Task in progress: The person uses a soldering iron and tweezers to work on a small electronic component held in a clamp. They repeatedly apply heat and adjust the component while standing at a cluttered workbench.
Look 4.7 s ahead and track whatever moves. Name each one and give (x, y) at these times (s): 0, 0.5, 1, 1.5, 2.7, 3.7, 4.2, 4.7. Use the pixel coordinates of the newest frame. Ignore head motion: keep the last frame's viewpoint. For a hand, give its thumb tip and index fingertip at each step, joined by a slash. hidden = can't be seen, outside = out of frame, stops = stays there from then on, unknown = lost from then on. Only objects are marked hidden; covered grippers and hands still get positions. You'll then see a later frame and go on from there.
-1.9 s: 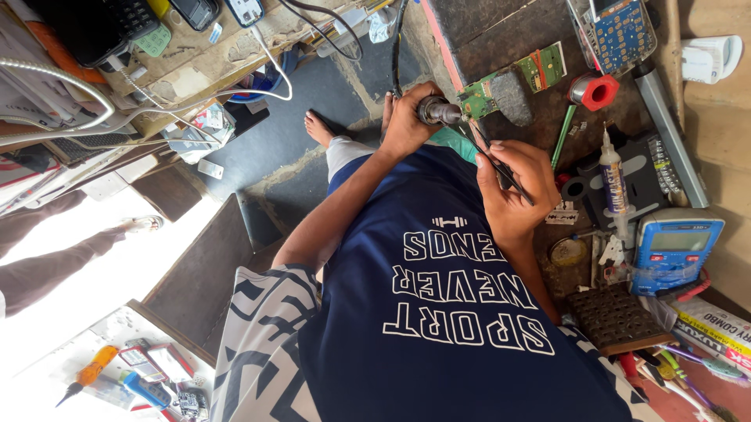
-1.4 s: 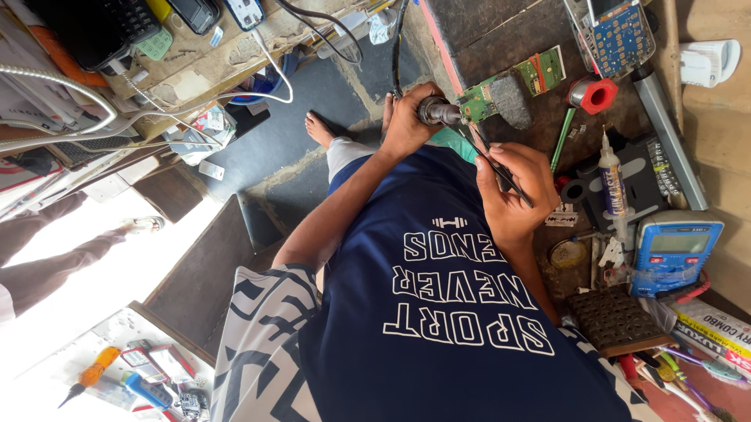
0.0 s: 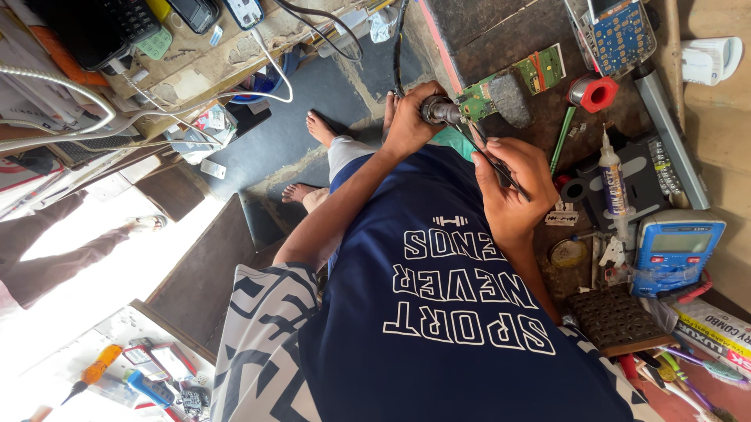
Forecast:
hot air soldering gun: (437, 109) (436, 110) (436, 111) (436, 112) (408, 120) (410, 118) (403, 118) (400, 114)
black tweezers: (499, 164) (499, 164) (498, 165) (498, 165) (493, 175) (504, 203) (510, 212) (533, 245)
small metal connector: (465, 118) (465, 118) (465, 118) (465, 118) (458, 131) (471, 153) (478, 177) (487, 209)
left hand: (449, 121)/(446, 100) (448, 123)/(445, 102) (449, 124)/(446, 103) (449, 124)/(446, 103) (423, 128)/(416, 115) (430, 121)/(419, 112) (426, 118)/(415, 110) (423, 114)/(412, 110)
right hand: (476, 154)/(493, 142) (477, 153)/(493, 143) (478, 153)/(493, 145) (478, 154)/(493, 146) (473, 164)/(489, 159) (487, 192)/(504, 196) (500, 219)/(513, 234) (522, 239)/(517, 261)

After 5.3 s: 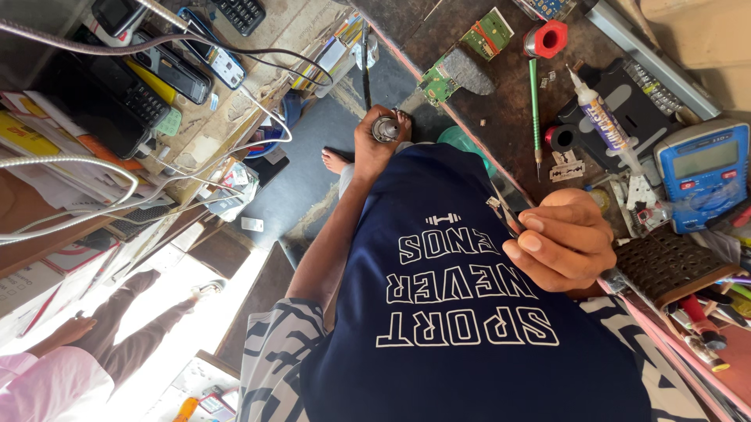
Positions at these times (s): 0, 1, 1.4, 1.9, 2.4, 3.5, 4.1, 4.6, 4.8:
hot air soldering gun: (385, 129) (361, 141) (366, 142) (366, 144) (368, 143) (367, 155) stops
black tweezers: (518, 231) (570, 206) (567, 203) (550, 182) (537, 177) (466, 151) (467, 152) (471, 152) (474, 150)
small metal connector: (493, 203) (564, 165) hidden hidden hidden hidden hidden hidden hidden
left hand: (406, 123)/(396, 121) (385, 135)/(372, 135) (388, 136)/(376, 135) (388, 138)/(377, 136) (389, 139)/(378, 137) (390, 145)/(376, 143) stops
right hand: (507, 224)/(503, 251) (555, 201)/(565, 214) (551, 203)/(575, 194) (535, 184)/(555, 175) (522, 172)/(548, 166) (447, 150)/(455, 138) (446, 148)/(455, 138) (448, 147)/(458, 138) (452, 146)/(462, 137)

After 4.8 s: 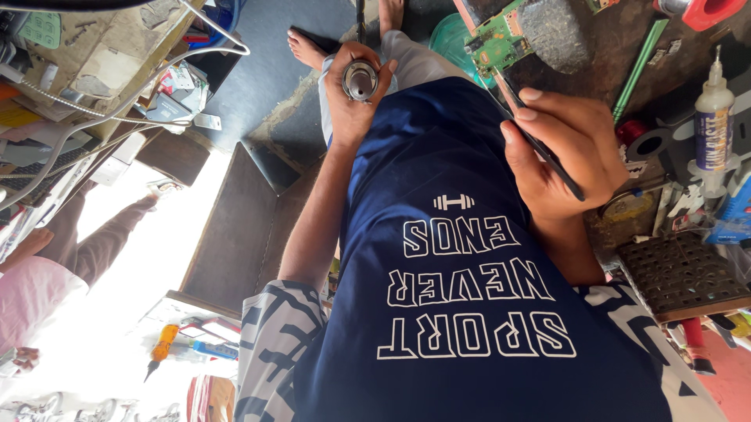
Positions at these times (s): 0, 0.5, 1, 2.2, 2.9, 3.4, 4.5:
hot air soldering gun: (359, 80) (361, 80) hidden (363, 79) (381, 73) (425, 58) (428, 58)
black tweezers: (535, 138) (529, 138) (528, 139) (526, 142) (584, 178) (567, 181) (563, 156)
right hand: (502, 121)/(522, 114) (497, 123)/(518, 116) (493, 123)/(514, 116) (493, 121)/(513, 115) (554, 154)/(583, 152) (546, 161)/(571, 162) (531, 127)/(539, 116)

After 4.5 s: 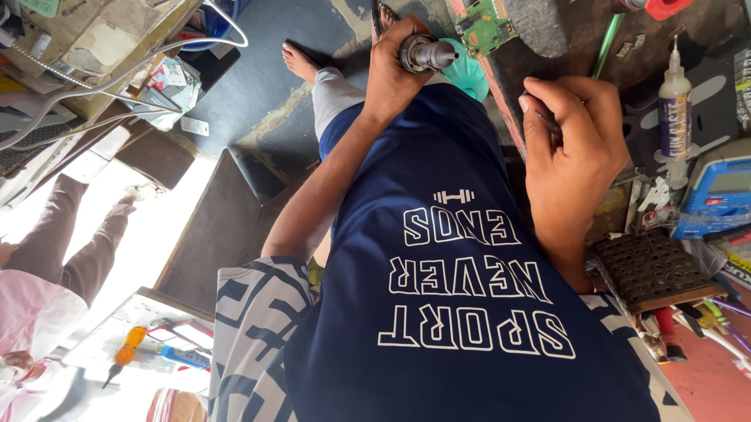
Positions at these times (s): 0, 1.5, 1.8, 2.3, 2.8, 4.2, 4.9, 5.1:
black tweezers: (553, 127) (575, 162) (563, 149) (559, 141) (559, 143) (515, 125) (501, 130) (501, 129)
small metal connector: (536, 78) (536, 78) (536, 78) (545, 74) (542, 77) (452, 67) stops
right hand: (523, 101)/(531, 88) (543, 130)/(566, 104) (546, 123)/(564, 106) (539, 109)/(556, 99) (540, 109)/(554, 100) (489, 98)/(500, 91) (475, 95)/(482, 90) (475, 97)/(483, 90)

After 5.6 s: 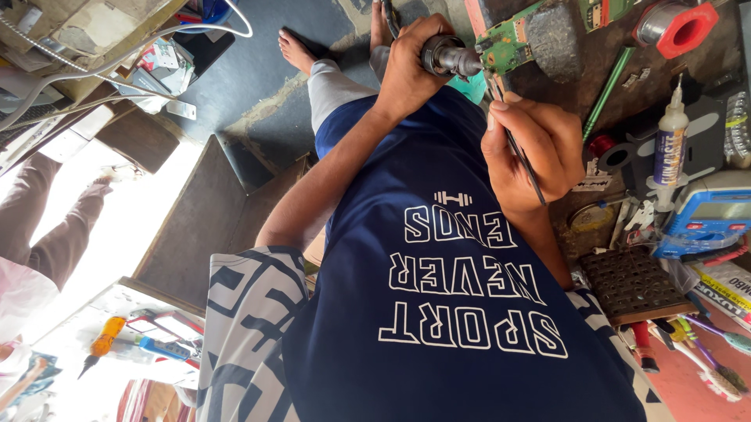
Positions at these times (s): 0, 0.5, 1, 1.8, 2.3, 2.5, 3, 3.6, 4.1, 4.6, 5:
black tweezers: (515, 140) (514, 140) (515, 138) (515, 137) (526, 141) (527, 142) (552, 160) (570, 165) (533, 142) (525, 137) (527, 137)
small metal connector: (487, 73) (487, 72) (487, 72) (486, 71) (492, 73) (494, 74) (525, 93) (543, 99) stops
right hand: (494, 107)/(502, 102) (492, 105)/(500, 101) (492, 105)/(499, 101) (491, 105)/(501, 100) (507, 115)/(518, 107) (508, 118)/(520, 107) (535, 125)/(545, 121) (551, 137)/(569, 130) (514, 130)/(535, 116) (508, 131)/(531, 118) (511, 134)/(539, 119)

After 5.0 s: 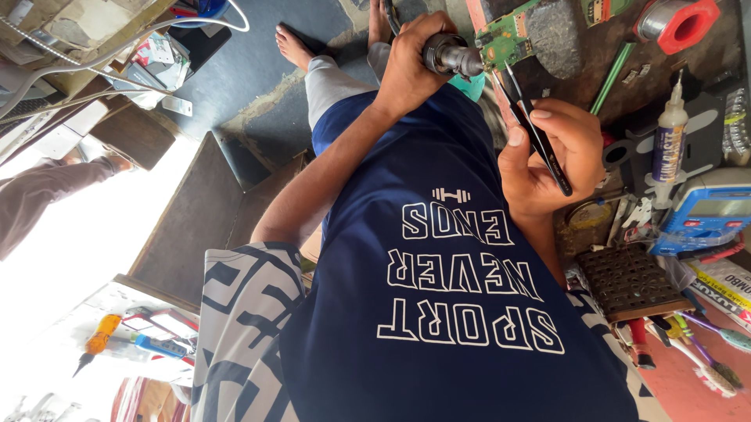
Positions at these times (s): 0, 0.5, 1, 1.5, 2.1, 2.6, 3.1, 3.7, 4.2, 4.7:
hot air soldering gun: (448, 55) (447, 59) (447, 57) (446, 55) (448, 53) (447, 52) (439, 53) (427, 55) (428, 55) (437, 56)
black tweezers: (533, 130) (533, 130) (528, 126) (526, 125) (522, 122) (524, 122) (527, 121) (537, 138) (607, 174) (577, 158)
left hand: (459, 63)/(451, 38) (461, 66)/(450, 42) (461, 66)/(448, 41) (462, 63)/(448, 41) (456, 61)/(450, 35) (459, 61)/(448, 36) (458, 64)/(442, 37) (443, 63)/(430, 41) (443, 61)/(432, 39) (453, 62)/(442, 43)
right hand: (516, 127)/(545, 112) (516, 125)/(543, 113) (512, 124)/(538, 111) (510, 123)/(535, 109) (506, 120)/(529, 106) (507, 120)/(530, 106) (511, 119)/(535, 104) (524, 135)/(546, 123) (595, 158)/(599, 149) (558, 132)/(576, 125)

